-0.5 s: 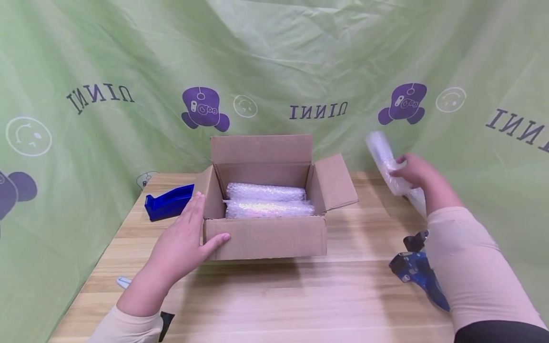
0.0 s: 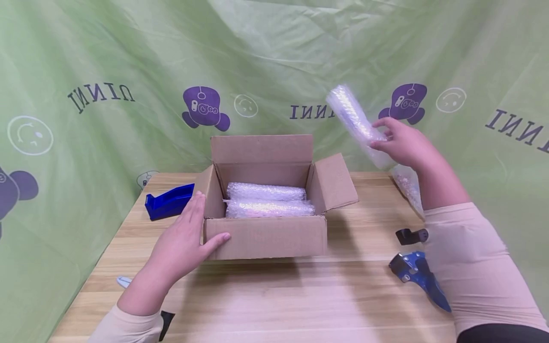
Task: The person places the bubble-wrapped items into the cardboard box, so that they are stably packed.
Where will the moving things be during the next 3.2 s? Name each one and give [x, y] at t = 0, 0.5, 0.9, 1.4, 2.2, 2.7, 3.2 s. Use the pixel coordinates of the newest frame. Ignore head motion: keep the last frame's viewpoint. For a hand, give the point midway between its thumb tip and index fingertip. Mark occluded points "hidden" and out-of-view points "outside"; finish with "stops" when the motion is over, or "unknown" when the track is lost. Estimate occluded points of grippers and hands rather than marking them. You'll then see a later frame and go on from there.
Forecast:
white bubble-wrapped item: [360, 126] [298, 132] [267, 173] [268, 190] stops
right hand: [372, 132] [318, 141] [287, 176] [285, 193] [279, 199] [279, 195] [333, 140]

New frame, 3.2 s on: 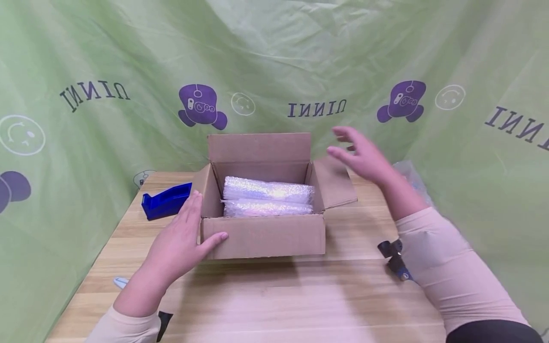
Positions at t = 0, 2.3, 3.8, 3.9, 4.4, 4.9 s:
pinkish-orange bubble-wrapped item: [415, 188] [404, 184] [306, 139] [295, 146] [266, 181] [261, 182]
right hand: [331, 139] [421, 187] [343, 146] [333, 152] [300, 174] [279, 172]

